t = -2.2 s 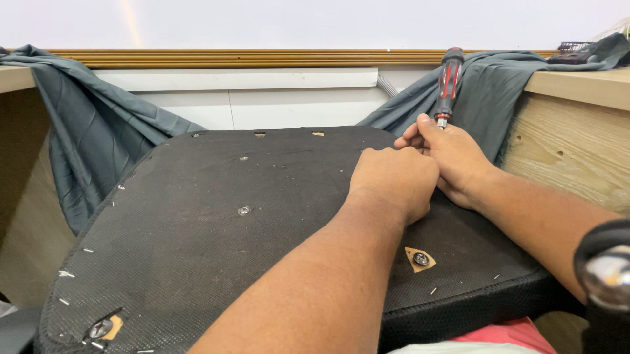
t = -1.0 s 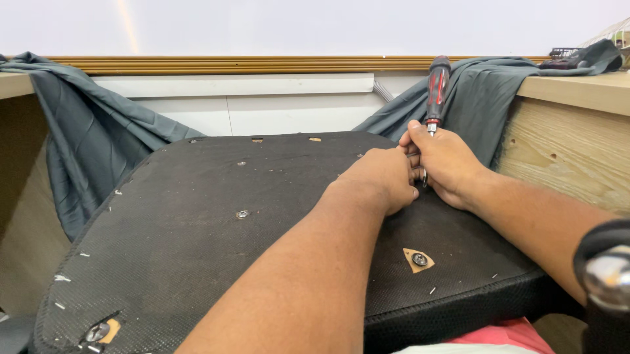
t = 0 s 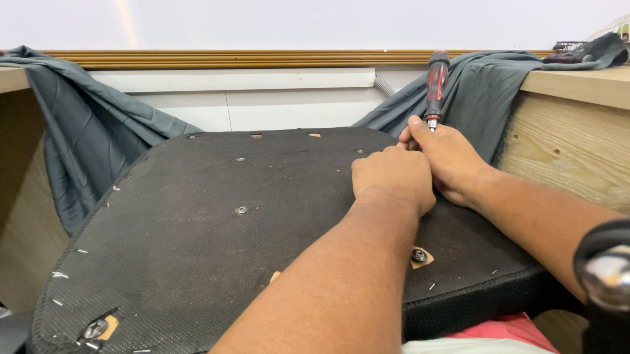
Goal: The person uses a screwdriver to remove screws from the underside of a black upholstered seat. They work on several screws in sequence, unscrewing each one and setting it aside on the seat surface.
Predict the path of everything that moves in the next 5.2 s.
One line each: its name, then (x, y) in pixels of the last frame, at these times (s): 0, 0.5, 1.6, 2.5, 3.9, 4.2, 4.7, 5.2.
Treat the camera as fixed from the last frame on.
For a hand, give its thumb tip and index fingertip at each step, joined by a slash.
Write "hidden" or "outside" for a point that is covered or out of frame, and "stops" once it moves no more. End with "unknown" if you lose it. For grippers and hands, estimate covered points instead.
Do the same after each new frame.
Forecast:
red and black screwdriver: (434, 100) (429, 97) (415, 88) (410, 80) (390, 75) (384, 73) (389, 75) (422, 93)
left hand: (414, 190)/(411, 174) (410, 189)/(403, 185) (381, 160)/(381, 148) (370, 154)/(360, 138) (368, 154)/(361, 141) stops
right hand: (414, 118)/(402, 141) (410, 119)/(400, 142) (389, 104)/(385, 128) (376, 114)/(371, 120) (368, 114)/(373, 102) (367, 112)/(378, 103) (367, 113)/(379, 111) (367, 113)/(372, 115)

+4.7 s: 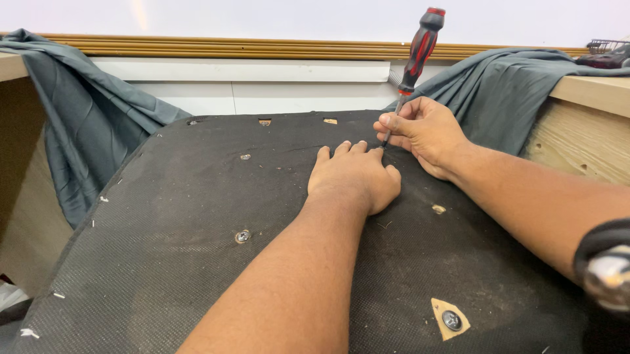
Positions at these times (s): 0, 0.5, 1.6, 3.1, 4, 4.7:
red and black screwdriver: (411, 73) (449, 96) (455, 98) (367, 95) (378, 86) (316, 85)
left hand: (386, 168)/(377, 150) (387, 168)/(378, 150) (383, 167)/(377, 150) (376, 168)/(374, 156) (368, 147)/(367, 146) (338, 134)/(337, 125)
right hand: (385, 116)/(398, 114) (384, 116)/(389, 117) (394, 136)/(385, 125) (358, 113)/(356, 129) (359, 105)/(344, 114) (332, 116)/(311, 134)

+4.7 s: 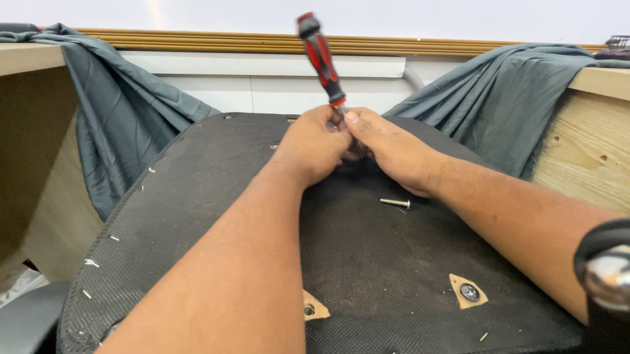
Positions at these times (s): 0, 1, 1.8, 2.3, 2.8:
red and black screwdriver: (332, 84) (251, 81) (259, 78) (276, 81) (259, 78)
left hand: (351, 130)/(351, 121) (270, 127)/(264, 122) (272, 127)/(276, 129) (283, 134)/(275, 139) (271, 126)/(271, 128)
right hand: (346, 111)/(326, 129) (329, 175)/(322, 170) (329, 171)/(322, 170) (331, 172)/(324, 172) (332, 166)/(323, 172)

